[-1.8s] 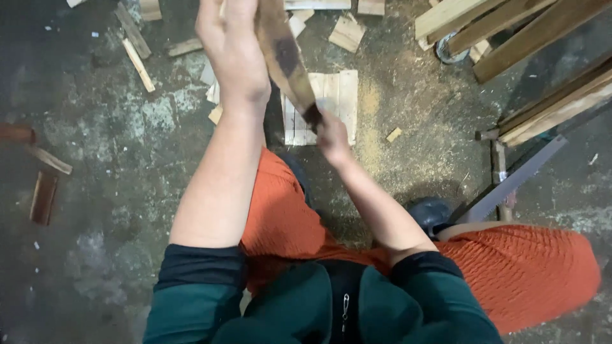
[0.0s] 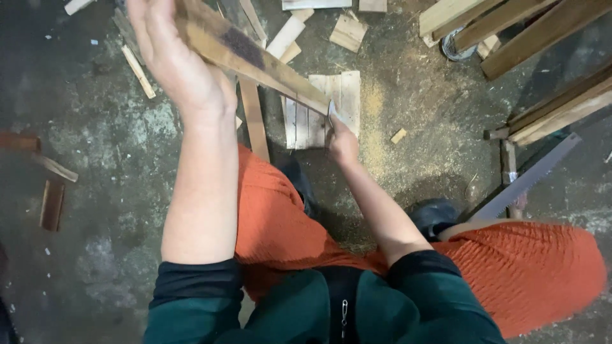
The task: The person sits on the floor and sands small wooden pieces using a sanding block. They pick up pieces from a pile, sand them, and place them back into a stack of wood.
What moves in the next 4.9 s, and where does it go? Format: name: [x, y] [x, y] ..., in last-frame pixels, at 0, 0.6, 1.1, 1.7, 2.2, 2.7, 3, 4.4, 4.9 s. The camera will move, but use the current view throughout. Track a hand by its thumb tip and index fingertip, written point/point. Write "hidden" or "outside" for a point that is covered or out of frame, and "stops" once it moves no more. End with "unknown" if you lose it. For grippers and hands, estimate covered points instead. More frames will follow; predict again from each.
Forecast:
wooden plank with dark stain: [256, 59] [249, 52] [255, 56] [258, 56] [281, 49] [279, 62] [279, 66] hidden hidden
sandpaper sheet with white printed back: [332, 115] [323, 97] [326, 65] [305, 62] [311, 7] [337, 112] [305, 39] [324, 91] [344, 77]
left hand: outside outside outside outside [243, 4]/outside outside [261, 1]/[261, 6] unknown
right hand: [334, 123]/[330, 108] [335, 117]/[321, 87] [328, 96]/[315, 78] [307, 95]/[292, 76] [318, 61]/[318, 21] [335, 112]/[332, 94] [304, 83]/[307, 55] [320, 92]/[325, 76] [350, 94]/[349, 85]

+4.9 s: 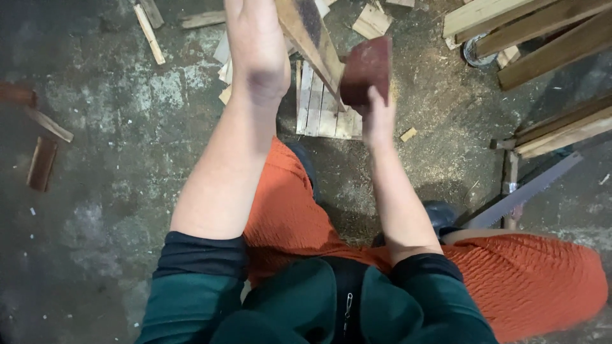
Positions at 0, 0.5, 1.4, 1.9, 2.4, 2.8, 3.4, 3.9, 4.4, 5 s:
wooden plank with dark stain: hidden [312, 25] [321, 5] [313, 25] [296, 5] outside [332, 13] [323, 30] [318, 29] [313, 27]
sandpaper sheet with white printed back: [366, 72] [354, 65] [344, 17] [356, 89] [353, 99] [320, 10] outside [368, 92] [369, 103] [363, 98]
right hand: [370, 89]/[370, 80] [359, 86]/[364, 54] [329, 69]/[337, 8] [343, 105]/[348, 76] [348, 110]/[347, 96] [309, 73]/[300, 8] [354, 46]/[344, 2] [355, 96]/[364, 77] [347, 106]/[354, 86] [356, 111]/[354, 95]

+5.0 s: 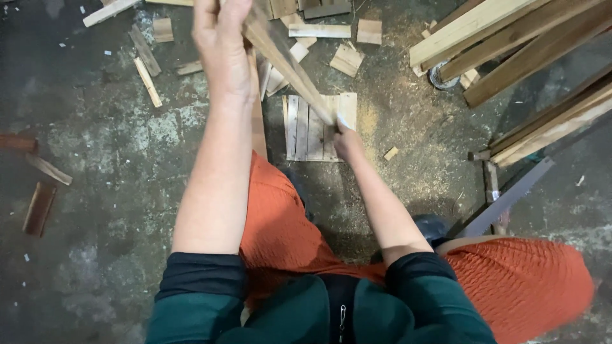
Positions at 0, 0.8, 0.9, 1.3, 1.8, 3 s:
wooden plank with dark stain: [285, 63] [295, 71] [302, 77] [304, 72] [294, 52] [287, 28]
sandpaper sheet with white printed back: [342, 122] [345, 129] [344, 124] [350, 108] [323, 45] [306, 23]
left hand: outside [251, 1]/[268, 7] [261, 6]/[283, 11] [263, 3]/[259, 18] [269, 2]/outside [276, 4]/outside
right hand: [337, 134]/[335, 121] [337, 141]/[335, 118] [338, 136]/[337, 112] [339, 131]/[336, 99] [311, 86]/[316, 41] [285, 82]/[284, 20]

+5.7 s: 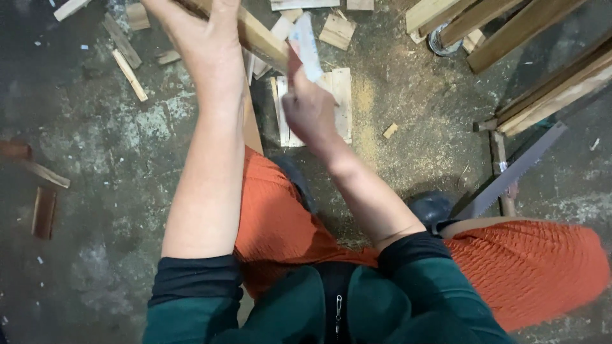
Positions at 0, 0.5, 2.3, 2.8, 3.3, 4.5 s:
wooden plank with dark stain: hidden [254, 18] hidden hidden [241, 37] outside
sandpaper sheet with white printed back: [303, 50] [286, 5] [314, 95] [333, 129] [318, 126] [318, 126]
right hand: [301, 92]/[298, 45] [287, 60]/[270, 11] [304, 123]/[304, 114] [322, 147]/[326, 127] [309, 115]/[330, 82] outside

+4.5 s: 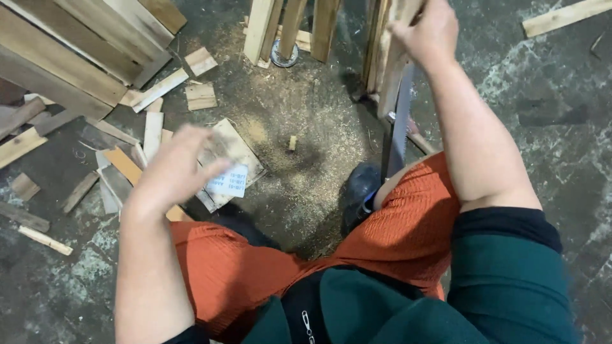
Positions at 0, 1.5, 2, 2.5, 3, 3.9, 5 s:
wooden plank with dark stain: [394, 53] outside outside outside stops
long brown wooden plank: [292, 23] [292, 23] [292, 23] [292, 23] [292, 23] outside outside
left hand: [231, 159]/[221, 135] [212, 147]/[201, 130] [213, 147]/[202, 130] [216, 143]/[205, 128] [253, 142]/[241, 126] [255, 133]/[246, 119] [256, 122]/[246, 97]
right hand: [386, 26]/[412, 6] [388, 7]/outside [391, 5]/outside outside outside outside outside

